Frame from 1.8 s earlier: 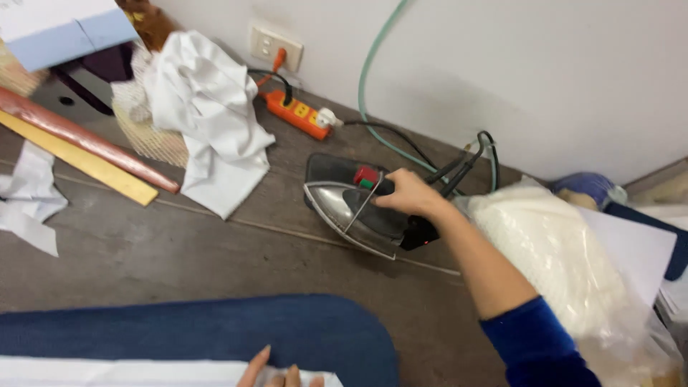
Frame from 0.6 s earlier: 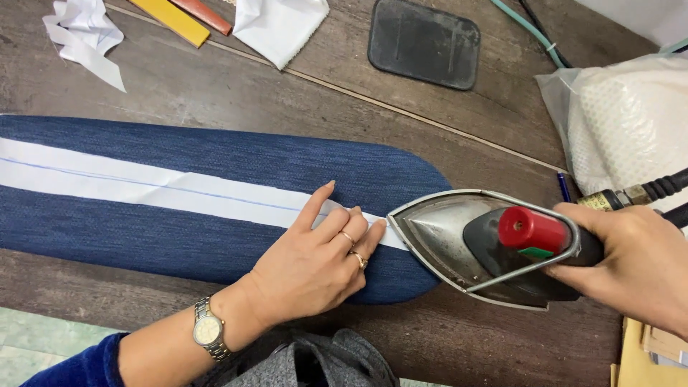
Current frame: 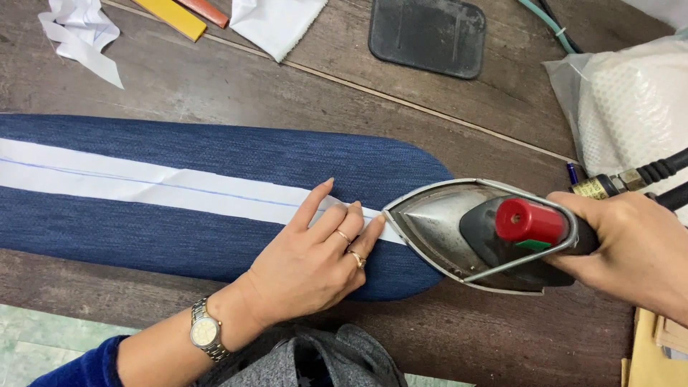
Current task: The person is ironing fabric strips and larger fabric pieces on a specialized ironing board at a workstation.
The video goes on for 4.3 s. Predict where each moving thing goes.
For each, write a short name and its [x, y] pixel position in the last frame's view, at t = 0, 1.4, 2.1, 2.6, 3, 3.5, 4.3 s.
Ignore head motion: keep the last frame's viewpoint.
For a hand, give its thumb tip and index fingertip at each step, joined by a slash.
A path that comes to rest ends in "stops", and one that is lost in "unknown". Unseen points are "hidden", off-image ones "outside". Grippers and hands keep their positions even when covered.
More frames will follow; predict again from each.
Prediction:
steam iron with red knob: [497, 233] [473, 222] [472, 219] [472, 219] [467, 216] [461, 213] [456, 209]
left hand: [364, 265]/[383, 215] [332, 213]/[344, 194] [327, 209]/[338, 203] [329, 211]/[335, 206] [328, 210]/[335, 205] [317, 209]/[333, 197] [309, 212]/[320, 206]
right hand: [546, 248]/[559, 242] [522, 226]/[530, 229] [519, 222]/[526, 225] [516, 221]/[525, 222] [514, 218]/[523, 219] [505, 213]/[517, 214] [496, 211]/[512, 207]

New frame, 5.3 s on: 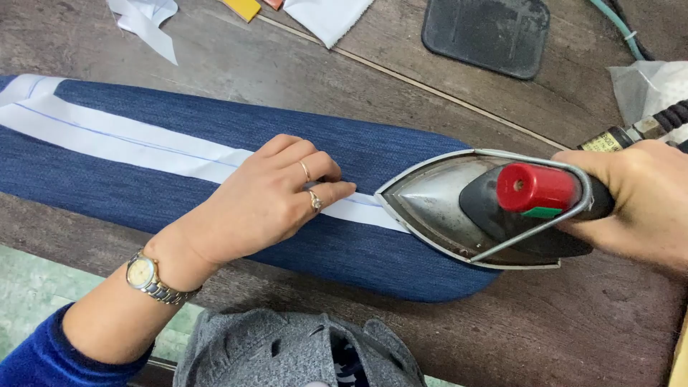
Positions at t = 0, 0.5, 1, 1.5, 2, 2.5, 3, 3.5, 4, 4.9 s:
steam iron with red knob: [496, 206] [491, 205] [483, 202] [476, 200] [470, 197] [462, 194] [460, 194] [453, 192] [444, 190] [437, 189]
long white fabric strip with blue line: [220, 164] [220, 163] [218, 165] [208, 163] [206, 163] [207, 162] [194, 157] [192, 159] [184, 156] [170, 153]
left hand: [332, 191]/[351, 187] [336, 195]/[349, 190] [331, 197]/[346, 190] [309, 191]/[330, 186] [311, 195]/[328, 185] [315, 193]/[328, 184] [291, 189]/[304, 181] [301, 190]/[295, 184] [279, 190]/[302, 180] [259, 183]/[287, 165]
right hand: [539, 210]/[556, 210] [533, 208]/[544, 203] [530, 203]/[538, 195] [520, 200]/[533, 192] [512, 196]/[533, 193] [508, 193]/[523, 188] [504, 194]/[509, 182] [499, 190]/[507, 181] [491, 182]/[499, 180] [488, 179]/[495, 180]

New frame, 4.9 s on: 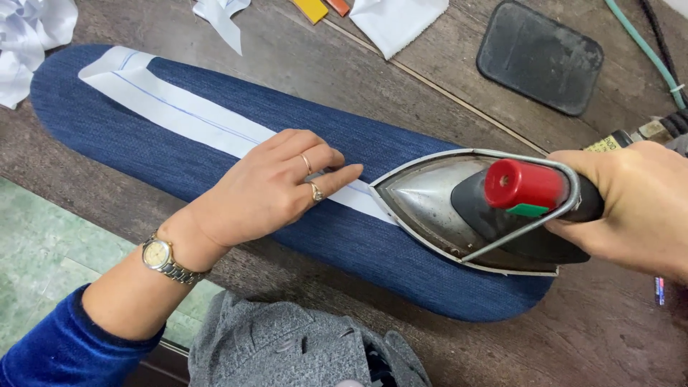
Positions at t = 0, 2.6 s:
steam iron with red knob: [487, 211] [464, 196]
long white fabric strip with blue line: [245, 140] [254, 155]
left hand: [333, 180]/[360, 167] [342, 15]/outside
right hand: [543, 209]/[550, 211] [532, 216]/[507, 195]

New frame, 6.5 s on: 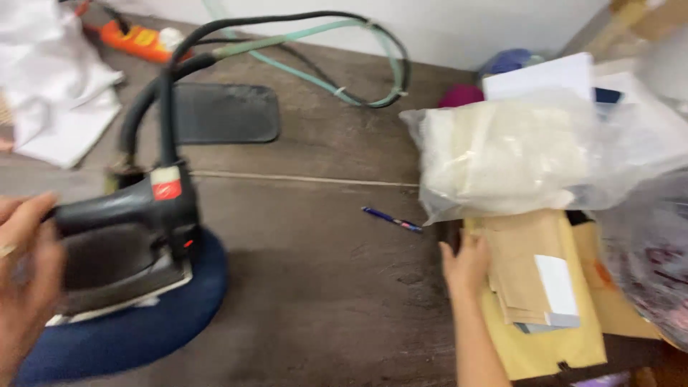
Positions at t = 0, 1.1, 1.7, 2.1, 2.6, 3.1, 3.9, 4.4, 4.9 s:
steam iron with red knob: hidden [74, 269] [62, 271] [38, 284] [62, 270] [143, 269] [197, 266] [259, 176] [221, 109]
dark brown wooden block: hidden outside outside [211, 352] outside outside outside [2, 182] [36, 188]
stack of brown and yellow envelopes: [532, 285] [463, 280] stops
clear plastic bag of cream fabric: [511, 156] [312, 164] stops
right hand: [441, 243]/[463, 230] [192, 281]/[173, 253] outside/[42, 223] outside/[18, 251] outside/[57, 238] [107, 279]/[139, 250] [175, 282]/[198, 255] [227, 160]/[257, 147] [190, 96]/[220, 93]

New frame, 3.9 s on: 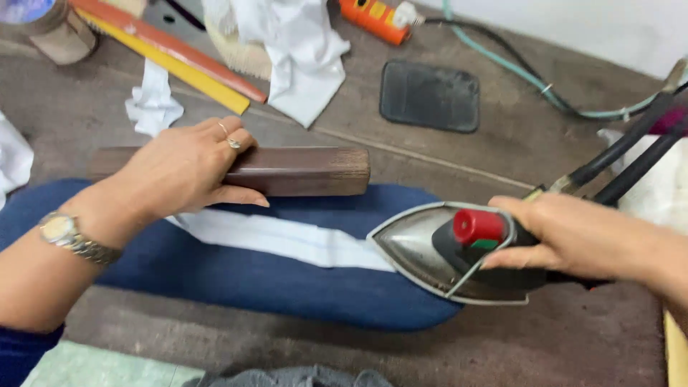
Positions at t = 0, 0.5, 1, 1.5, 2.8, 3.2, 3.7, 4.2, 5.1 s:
steam iron with red knob: [470, 250] [524, 185] [447, 105] [442, 100] stops
long white fabric strip with blue line: [274, 236] [274, 236] [274, 236] [274, 236] [265, 231] [234, 232] [240, 216] [214, 218] [236, 225]
dark brown wooden block: [237, 172] [277, 133] [281, 140] stops
left hand: [265, 203]/[240, 155] [292, 158]/[295, 119] [284, 160]/[296, 128] [255, 148]/[251, 137] [138, 217]/[139, 206] [51, 217]/[50, 191] outside/[1, 191] outside [164, 231]/[164, 205]
right hand: [483, 266]/[496, 244] [514, 153]/[538, 145] [426, 77]/[448, 77] [438, 169]/[437, 171] [426, 253]/[424, 257] [429, 253]/[425, 255] [426, 252]/[423, 253] [417, 246]/[414, 250] [428, 248]/[424, 244]

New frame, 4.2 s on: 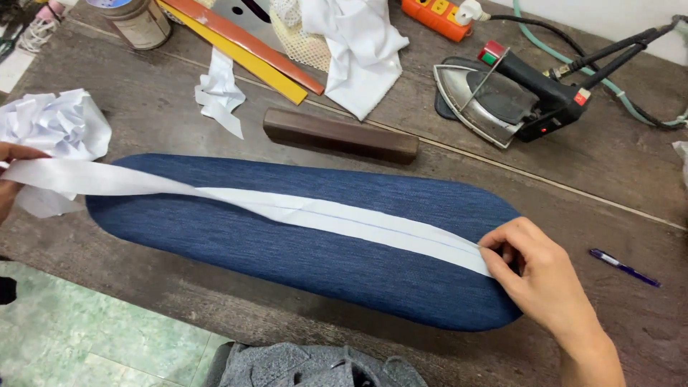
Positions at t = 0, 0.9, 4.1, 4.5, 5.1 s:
long white fabric strip with blue line: [274, 207] [302, 215] hidden hidden hidden
blue padded sleeve ironing board: [312, 236] [312, 236] outside outside outside
left hand: [36, 164]/[47, 158] [238, 216]/[238, 190] outside outside outside

